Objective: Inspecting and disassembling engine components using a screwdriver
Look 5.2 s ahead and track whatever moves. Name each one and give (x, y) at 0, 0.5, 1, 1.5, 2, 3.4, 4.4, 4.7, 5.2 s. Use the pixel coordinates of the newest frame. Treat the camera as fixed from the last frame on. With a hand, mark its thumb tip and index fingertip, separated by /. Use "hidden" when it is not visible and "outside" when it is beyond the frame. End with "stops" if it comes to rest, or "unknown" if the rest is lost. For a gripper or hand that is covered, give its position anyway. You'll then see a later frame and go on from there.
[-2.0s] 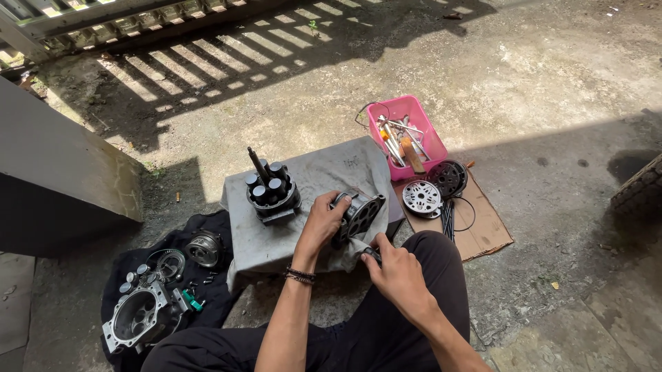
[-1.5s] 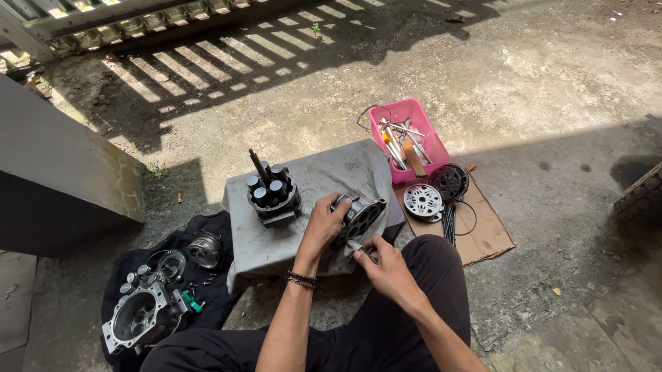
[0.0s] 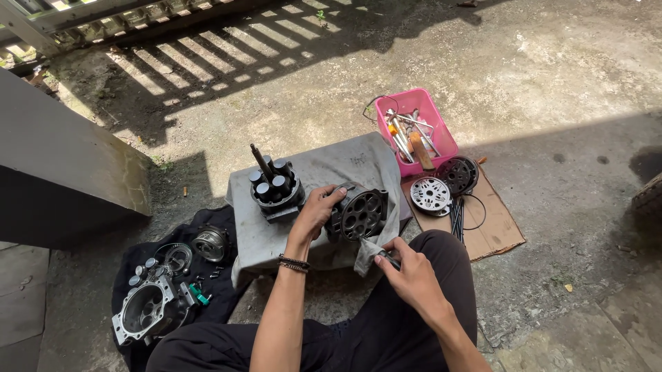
black-handled screwdriver: (388, 258) (392, 247) (379, 242) (384, 245) (378, 245) (413, 240) (397, 228) (403, 226) (390, 220)
left hand: (343, 191)/(341, 191) (343, 190)/(347, 194) (350, 199)/(354, 203) (351, 199)/(354, 202) (351, 204)/(355, 206) (352, 200)/(354, 204) (346, 197)/(346, 212) stops
right hand: (381, 261)/(387, 255) (386, 249)/(391, 245) (372, 245)/(379, 243) (376, 247)/(380, 247) (372, 247)/(378, 244) (401, 243)/(406, 239) (392, 220)/(394, 229) (396, 222)/(398, 224) (388, 224)/(392, 219)

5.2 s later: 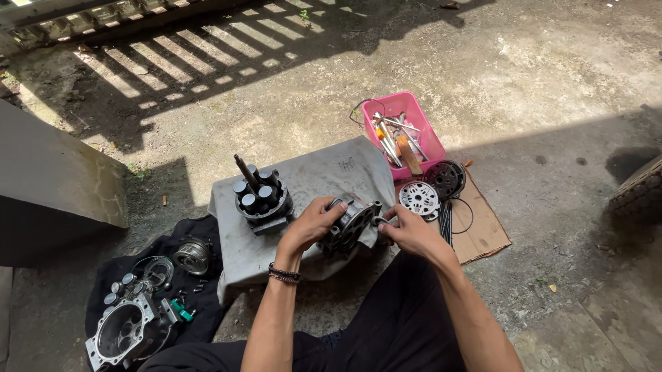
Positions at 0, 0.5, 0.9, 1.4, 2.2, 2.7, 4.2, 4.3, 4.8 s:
round metal cylinder block with bores: (349, 225) (353, 223) (351, 223) (351, 222) (352, 222) (346, 220) (335, 226) stops
black-handled screwdriver: (385, 224) (395, 234) (389, 223) (390, 227) (391, 226) (411, 244) (383, 228) (384, 229) (414, 241)
left hand: (343, 206)/(340, 220) (346, 204)/(342, 218) (349, 204)/(345, 219) (348, 204)/(344, 219) (349, 205)/(345, 219) (364, 238)/(350, 230) (343, 250)/(345, 247) (340, 249)/(342, 246) (337, 248)/(333, 252)
right hand: (383, 228)/(387, 224) (394, 232)/(396, 229) (386, 231)/(389, 226) (386, 232)/(389, 225) (387, 228)/(390, 228) (409, 241)/(407, 240) (383, 234)/(385, 222) (384, 235)/(386, 223) (405, 245)/(406, 234)

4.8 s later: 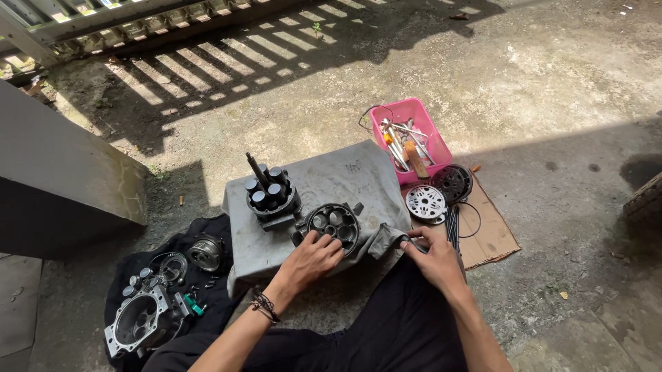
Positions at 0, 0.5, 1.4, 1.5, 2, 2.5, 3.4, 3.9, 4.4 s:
black-handled screwdriver: (413, 243) (390, 240) (387, 241) (387, 244) (418, 263) (406, 215) (364, 200) stops
left hand: (336, 249)/(333, 252) (323, 248)/(321, 252) (323, 253)/(285, 239) (329, 263)/(292, 243) (372, 284)/(358, 259) (373, 250)/(370, 259) (370, 276)/(366, 275) (366, 272)/(368, 272) (347, 269)/(327, 267)
right hand: (403, 247)/(405, 236) (390, 245)/(395, 234) (391, 249)/(397, 233) (390, 250)/(397, 235) (424, 271)/(432, 259) (411, 223)/(411, 208) (404, 248)/(417, 245) (403, 248)/(392, 250) (393, 255)/(381, 260)

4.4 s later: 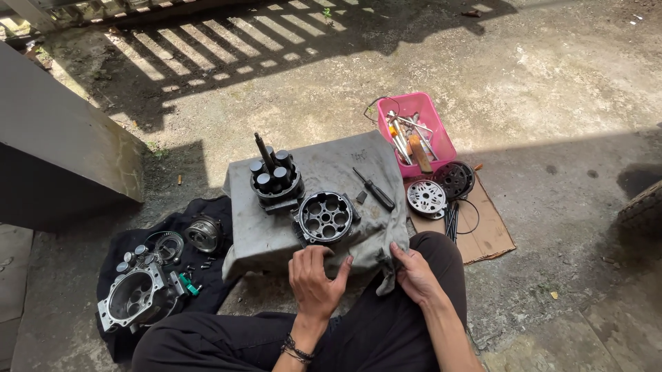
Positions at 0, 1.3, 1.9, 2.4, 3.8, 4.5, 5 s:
round metal cylinder block with bores: (325, 217) (346, 217) stops
left hand: (349, 256)/(330, 253) (345, 201)/(340, 212) (342, 193)/(336, 205) (344, 190)/(337, 212) (350, 191)/(340, 213) stops
right hand: (394, 246)/(382, 250) (366, 235)/(361, 229) (350, 240)/(361, 235) (358, 235)/(362, 235) (367, 234)/(369, 229) (360, 233)/(372, 229) (395, 217)/(397, 227)

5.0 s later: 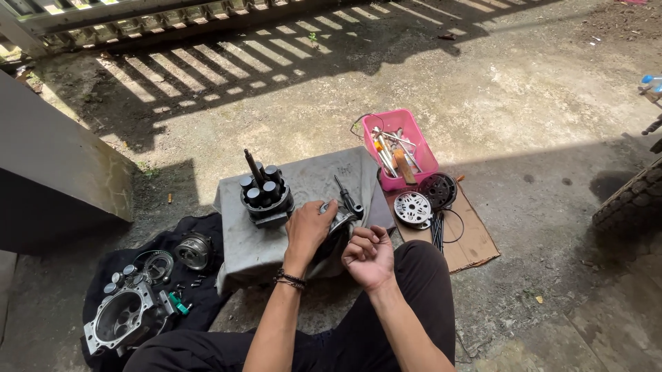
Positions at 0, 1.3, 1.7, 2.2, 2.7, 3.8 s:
round metal cylinder block with bores: (332, 229) (321, 230) (324, 235) (322, 229) (318, 231) (323, 226)
left hand: (334, 201)/(327, 224) (325, 199)/(322, 221) (324, 201)/(321, 222) (321, 198)/(318, 219) (322, 195)/(319, 214) (315, 193)/(319, 209)
right hand: (378, 226)/(381, 236) (342, 243)/(350, 243) (352, 236)/(350, 228) (344, 235)/(339, 225) (324, 243)/(331, 238) (369, 228)/(368, 246)

